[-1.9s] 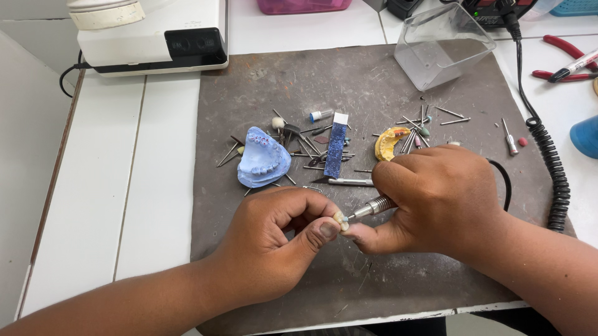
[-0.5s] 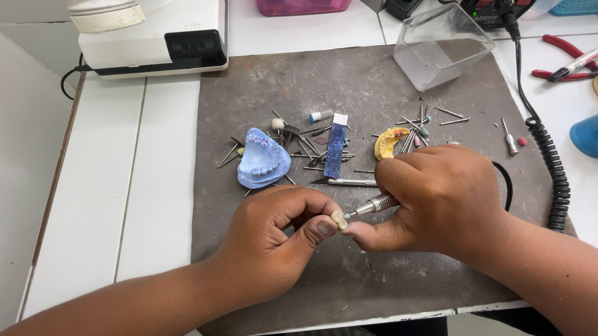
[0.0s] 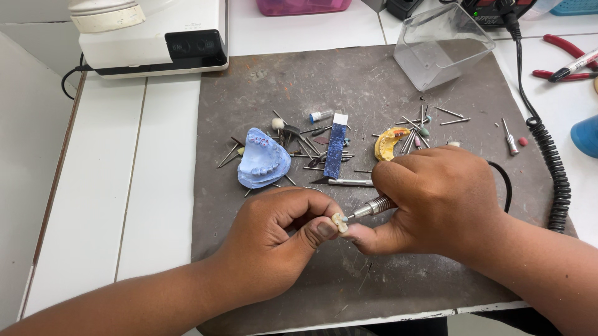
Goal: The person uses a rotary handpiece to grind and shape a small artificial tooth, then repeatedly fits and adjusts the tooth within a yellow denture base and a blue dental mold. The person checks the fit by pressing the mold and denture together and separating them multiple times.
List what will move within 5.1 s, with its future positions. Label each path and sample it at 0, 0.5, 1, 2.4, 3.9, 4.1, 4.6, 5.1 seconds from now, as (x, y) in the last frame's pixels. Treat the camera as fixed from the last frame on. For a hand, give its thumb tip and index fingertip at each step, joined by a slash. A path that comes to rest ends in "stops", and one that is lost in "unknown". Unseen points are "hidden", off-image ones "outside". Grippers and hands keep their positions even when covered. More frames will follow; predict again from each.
small artificial tooth: (340, 222) (342, 229) (342, 236) (343, 234) (347, 249) (348, 248) (349, 244) (348, 242)
black and silver rotary handpiece: (379, 204) (384, 203) (381, 215) (385, 206) (383, 216) (383, 216) (385, 213) (386, 210)
left hand: (340, 224)/(336, 223) (341, 231)/(340, 233) (340, 237)/(342, 241) (340, 239)/(342, 241) (343, 251)/(345, 255) (342, 252)/(345, 254) (343, 246)/(345, 250) (344, 244)/(345, 248)
right hand: (342, 231)/(398, 197) (347, 232)/(401, 196) (345, 245)/(400, 207) (343, 239)/(402, 197) (341, 265)/(412, 208) (342, 262)/(413, 207) (341, 254)/(410, 206) (341, 247)/(412, 204)

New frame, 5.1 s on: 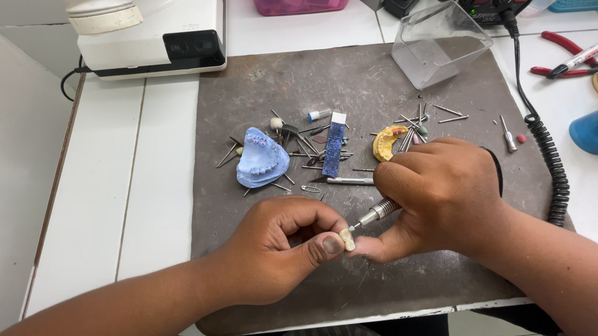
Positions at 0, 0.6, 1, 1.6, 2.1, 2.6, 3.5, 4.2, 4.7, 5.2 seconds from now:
small artificial tooth: (348, 240) (346, 235) (346, 233) (344, 227) (339, 226) (338, 225) (344, 226) (345, 238) (342, 235) (339, 233)
black and silver rotary handpiece: (385, 208) (383, 209) (383, 207) (387, 209) (387, 210) (403, 251) (400, 226) (390, 214) (388, 213) (385, 213)
left hand: (343, 242)/(344, 247) (342, 240)/(340, 237) (339, 237)/(338, 236) (338, 235)/(337, 233) (336, 246)/(321, 231) (334, 239)/(327, 225) (338, 245)/(345, 214) (335, 248)/(339, 234) (333, 244)/(336, 231) (332, 245)/(333, 229)
right hand: (340, 245)/(411, 202) (343, 237)/(409, 201) (343, 235)/(410, 199) (346, 232)/(406, 200) (352, 228)/(400, 201) (351, 237)/(351, 211) (363, 235)/(397, 214) (350, 244)/(402, 206) (347, 234)/(415, 207) (345, 234)/(413, 208)

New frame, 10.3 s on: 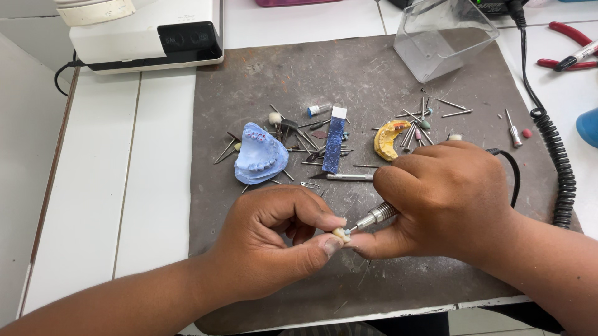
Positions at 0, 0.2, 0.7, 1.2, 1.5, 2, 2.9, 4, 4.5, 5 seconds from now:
small artificial tooth: (341, 235) (341, 235) (341, 233) (339, 235) (339, 236) (340, 240) (339, 241) (337, 237) (337, 237) (301, 177)
black and silver rotary handpiece: (382, 213) (383, 212) (386, 208) (384, 214) (385, 215) (385, 216) (382, 216) (378, 214) (378, 213) (396, 168)
left hand: (331, 246)/(336, 231) (332, 246)/(337, 231) (329, 241)/(337, 228) (328, 246)/(333, 233) (331, 254)/(324, 236) (336, 259)/(321, 249) (338, 262)/(318, 251) (338, 259)/(323, 249) (337, 258)/(322, 248) (303, 185)/(292, 174)
right hand: (342, 236)/(414, 204) (343, 237)/(412, 203) (344, 233)/(412, 201) (347, 236)/(408, 202) (349, 234)/(406, 202) (353, 236)/(403, 205) (348, 238)/(402, 207) (351, 231)/(399, 206) (347, 231)/(400, 204) (350, 181)/(395, 165)

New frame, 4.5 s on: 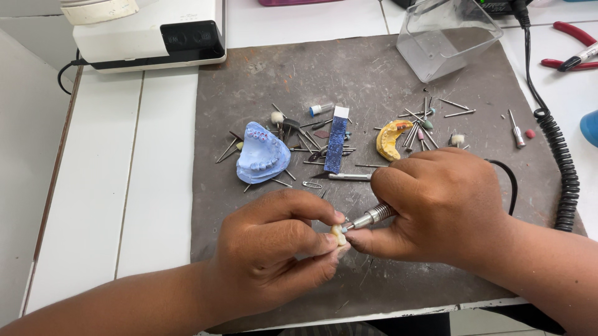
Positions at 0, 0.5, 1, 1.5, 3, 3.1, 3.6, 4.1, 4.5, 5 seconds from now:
small artificial tooth: (339, 236) (304, 176) (272, 79) (276, 124) (347, 238) (349, 236) (361, 204) (407, 130) (404, 134) (400, 132)
black and silver rotary handpiece: (380, 213) (385, 159) (376, 57) (388, 79) (393, 100) stops
blue dental mold: (262, 154) (262, 154) (262, 154) (262, 154) (262, 154) (262, 154) (262, 154) (262, 154) (262, 154) (269, 168)
left hand: (339, 257)/(324, 247) (305, 184)/(294, 173) (272, 83)/(278, 72) (270, 129)/(280, 117) (343, 224)/(356, 200) (338, 220)/(353, 203) (321, 223)/(318, 206) (280, 164)/(276, 148) (279, 161)/(278, 146) (287, 198)/(280, 126)
right hand: (349, 230)/(402, 203) (353, 181)/(398, 164) (383, 66)/(383, 59) (386, 97)/(386, 77) (357, 247)/(355, 227) (357, 246)/(357, 225) (368, 216)/(375, 197) (417, 132)/(415, 119) (409, 139)/(407, 127) (408, 136)/(400, 119)

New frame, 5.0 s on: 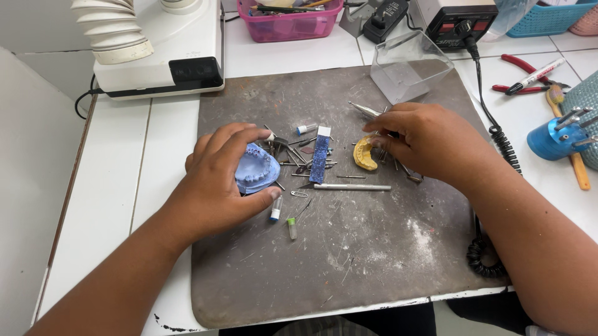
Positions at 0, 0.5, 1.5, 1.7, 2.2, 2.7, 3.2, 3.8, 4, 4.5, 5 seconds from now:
small artificial tooth: (370, 140) hidden hidden hidden hidden (326, 150) (329, 160) (335, 173) (336, 176) hidden hidden
blue dental mold: (256, 169) (256, 161) (478, 58) (473, 59) (453, 70) (414, 124) (388, 130) (370, 138) (358, 152) (338, 179) (334, 174)
yellow denture base: (363, 154) (365, 154) (370, 156) (370, 156) (369, 145) (317, 168) (314, 166) (323, 177) (324, 179) (323, 191) (315, 186)
left hand: (273, 198)/(266, 136) (263, 190)/(256, 124) (460, 85)/(406, 26) (378, 180)/(375, 114) (371, 165)/(365, 131) (319, 191)/(322, 145) (291, 165)/(330, 145) (320, 192)/(318, 167) (323, 194)/(318, 167) (333, 209)/(324, 175) (330, 215)/(315, 173)
right hand: (376, 143)/(370, 130) (368, 154)/(362, 128) (518, 45)/(436, 44) (519, 47)/(430, 53) (498, 33)/(418, 62) (467, 77)/(370, 121) (436, 111)/(357, 123) (410, 147)/(363, 117) (383, 176)/(349, 136) (353, 229)/(333, 147) (356, 209)/(339, 151)

